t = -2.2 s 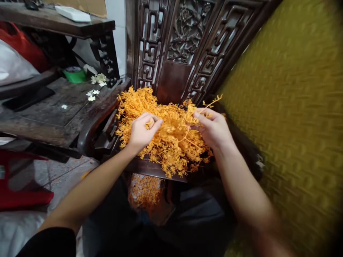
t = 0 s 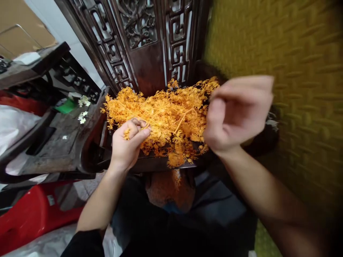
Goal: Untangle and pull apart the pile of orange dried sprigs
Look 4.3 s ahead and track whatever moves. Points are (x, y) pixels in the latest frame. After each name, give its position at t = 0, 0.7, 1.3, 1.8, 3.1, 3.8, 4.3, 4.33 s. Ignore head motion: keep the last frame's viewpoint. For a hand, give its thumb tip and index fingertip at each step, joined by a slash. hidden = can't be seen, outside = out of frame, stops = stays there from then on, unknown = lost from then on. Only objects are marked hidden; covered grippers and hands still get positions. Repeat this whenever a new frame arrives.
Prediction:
orange dried sprig: (174, 127) (158, 136) (154, 138) (154, 138) (159, 134) (162, 132) (170, 129) (171, 129)
left hand: (151, 130)/(131, 140) (162, 137)/(146, 144) (149, 132)/(138, 143) (148, 130)/(138, 142) (156, 132)/(148, 137) (162, 143)/(152, 143) (158, 139)/(161, 142) (157, 138)/(162, 140)

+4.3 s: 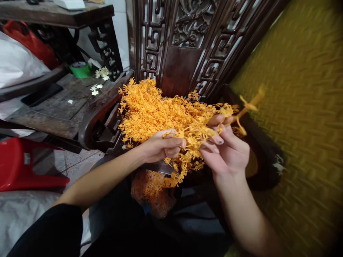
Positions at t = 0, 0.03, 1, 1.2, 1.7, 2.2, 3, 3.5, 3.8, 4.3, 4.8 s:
orange dried sprig: (197, 136) (198, 136) (176, 140) (177, 142) (177, 144) (180, 144) (181, 148) (182, 147) (182, 145) (178, 141) (179, 143)
left hand: (184, 140)/(180, 144) (183, 139)/(181, 142) (182, 145)/(174, 131) (183, 151)/(174, 134) (180, 158)/(179, 133) (183, 150)/(181, 138) (180, 144)/(168, 143) (180, 145)/(166, 141) (179, 134)/(169, 138) (177, 128)/(168, 134) (177, 135)/(166, 137)
right hand: (216, 130)/(228, 123) (218, 130)/(230, 122) (174, 142)/(177, 139) (176, 138)/(180, 138) (179, 138)/(179, 137) (182, 141)/(187, 142) (183, 146)/(189, 145) (185, 145)/(189, 143) (184, 143)/(188, 140) (178, 140)/(184, 139) (183, 137)/(182, 143)

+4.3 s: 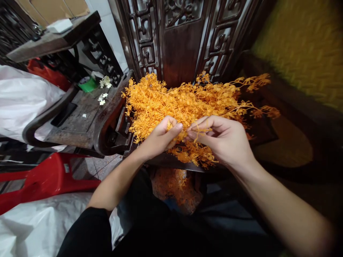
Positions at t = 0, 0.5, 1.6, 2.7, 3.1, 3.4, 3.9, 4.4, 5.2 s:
orange dried sprig: (188, 138) (189, 139) (202, 132) (196, 139) (195, 139) (195, 139) (202, 136) (194, 135) (186, 145)
left hand: (184, 123)/(176, 130) (186, 130)/(174, 134) (175, 113)/(176, 134) (194, 138)/(190, 136) (189, 131)/(187, 137) (188, 130)/(184, 139) (188, 132)/(176, 141) (182, 123)/(178, 130) (191, 133)/(193, 131)
right hand: (186, 136)/(194, 134) (194, 131)/(193, 139) (212, 125)/(222, 120) (196, 143)/(205, 140) (194, 139)/(209, 139) (195, 138)/(209, 138) (208, 135)/(223, 133) (194, 133)/(202, 135) (188, 137)/(187, 140)

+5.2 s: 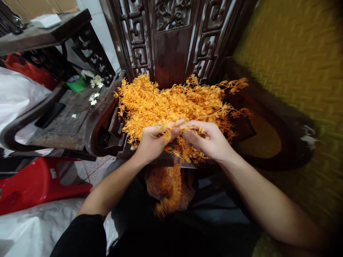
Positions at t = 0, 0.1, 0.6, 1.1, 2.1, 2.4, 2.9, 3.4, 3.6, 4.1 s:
orange dried sprig: (178, 141) (180, 141) (179, 138) (182, 134) (176, 145) (177, 145) (182, 140) (190, 129) (184, 134) (199, 129)
left hand: (182, 130)/(184, 129) (179, 127)/(183, 128) (184, 130)/(183, 123) (170, 121)/(171, 126) (180, 140)/(174, 126) (180, 139)/(176, 135) (178, 139)/(168, 152) (168, 120)/(172, 119) (185, 129)/(180, 129) (166, 118)/(170, 121)
right hand: (179, 134)/(179, 137) (178, 136)/(178, 134) (181, 134)/(182, 130) (183, 131)/(179, 130) (182, 134)/(177, 131) (180, 132)/(181, 134) (195, 120)/(192, 124) (190, 121)/(191, 121) (182, 126)/(184, 128) (204, 107)/(209, 112)

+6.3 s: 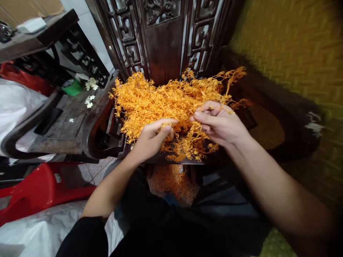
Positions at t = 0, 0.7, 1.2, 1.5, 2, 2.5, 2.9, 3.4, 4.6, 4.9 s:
orange dried sprig: (193, 130) (180, 130) (178, 132) (179, 133) (182, 135) (178, 135) (207, 137) (189, 131) (168, 124) (161, 118)
left hand: (171, 125)/(177, 125) (179, 133)/(177, 136) (176, 124)/(172, 135) (182, 130)/(178, 134) (180, 128)/(176, 136) (173, 129)/(170, 138) (155, 121)/(154, 137) (162, 122)/(168, 118) (172, 120)/(168, 125) (171, 120)/(168, 124)
right hand: (195, 113)/(202, 113) (178, 125)/(182, 119) (175, 132)/(178, 123) (175, 131)/(176, 130) (177, 121)/(178, 124) (172, 132)/(178, 128) (215, 112)/(222, 110) (194, 126)/(195, 114) (181, 125)/(177, 110) (173, 128)/(177, 113)

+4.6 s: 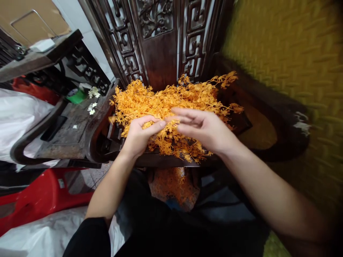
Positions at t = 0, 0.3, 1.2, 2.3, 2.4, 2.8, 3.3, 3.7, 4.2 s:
orange dried sprig: (163, 127) (157, 122) (167, 124) (174, 114) (173, 117) (177, 117) (191, 116) (193, 112) (210, 103)
left hand: (167, 123)/(163, 128) (166, 123)/(164, 127) (165, 133)/(163, 137) (160, 128)/(159, 125) (159, 128)/(159, 124) (160, 127)/(162, 116) (161, 129)/(161, 124) (153, 126)/(152, 123) (120, 112)/(123, 111)
right hand: (174, 128)/(171, 114) (168, 131)/(172, 117) (170, 124)/(168, 129) (164, 130)/(182, 133) (163, 130)/(173, 135) (172, 123)/(182, 134) (181, 121)/(192, 133) (180, 121)/(188, 132) (207, 103)/(210, 109)

